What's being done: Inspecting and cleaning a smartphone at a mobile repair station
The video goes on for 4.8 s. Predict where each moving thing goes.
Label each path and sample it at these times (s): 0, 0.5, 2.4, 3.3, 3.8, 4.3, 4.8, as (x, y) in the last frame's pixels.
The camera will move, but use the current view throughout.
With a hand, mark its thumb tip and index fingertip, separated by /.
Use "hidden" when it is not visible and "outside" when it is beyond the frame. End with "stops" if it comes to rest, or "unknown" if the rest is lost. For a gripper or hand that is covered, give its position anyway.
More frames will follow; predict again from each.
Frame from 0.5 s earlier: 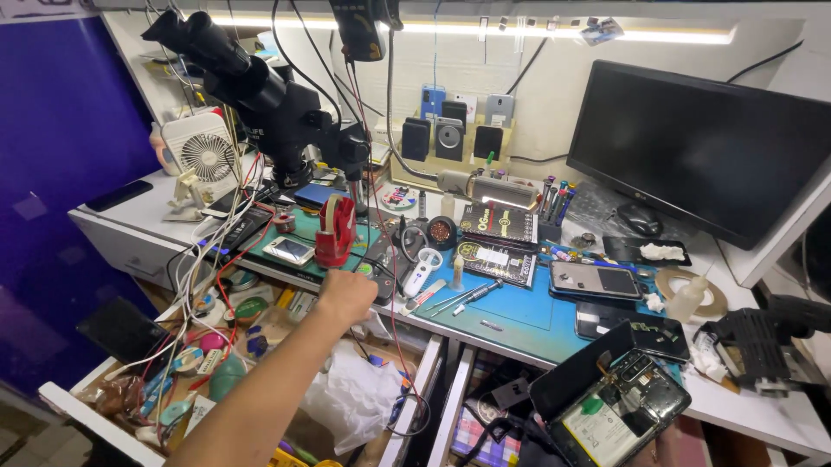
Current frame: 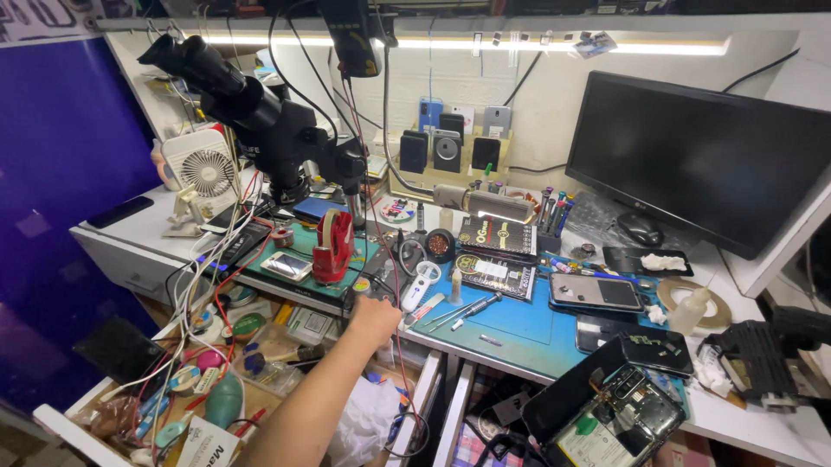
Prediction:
dark smartphone with loose back cover: hidden (609, 425) (570, 429) (585, 433) (587, 433) (596, 433) (600, 433)
silver-white glue tube: (386, 350) (388, 348) (404, 340) stops
left hand: (387, 343)/(389, 321) (389, 335)/(392, 318) (503, 384)/(532, 394) (521, 394)/(530, 386) (538, 413)/(549, 390) (552, 428)/(556, 393) (555, 430)/(553, 393)

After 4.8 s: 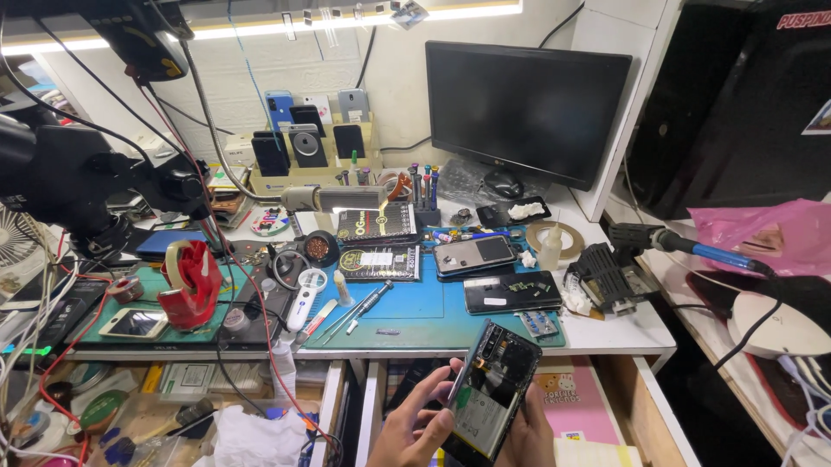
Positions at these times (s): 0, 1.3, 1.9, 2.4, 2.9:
left hand: (449, 407)/(448, 365) (459, 408)/(443, 362) (474, 424)/(450, 369) (495, 440)/(472, 387) (495, 445)/(474, 395)

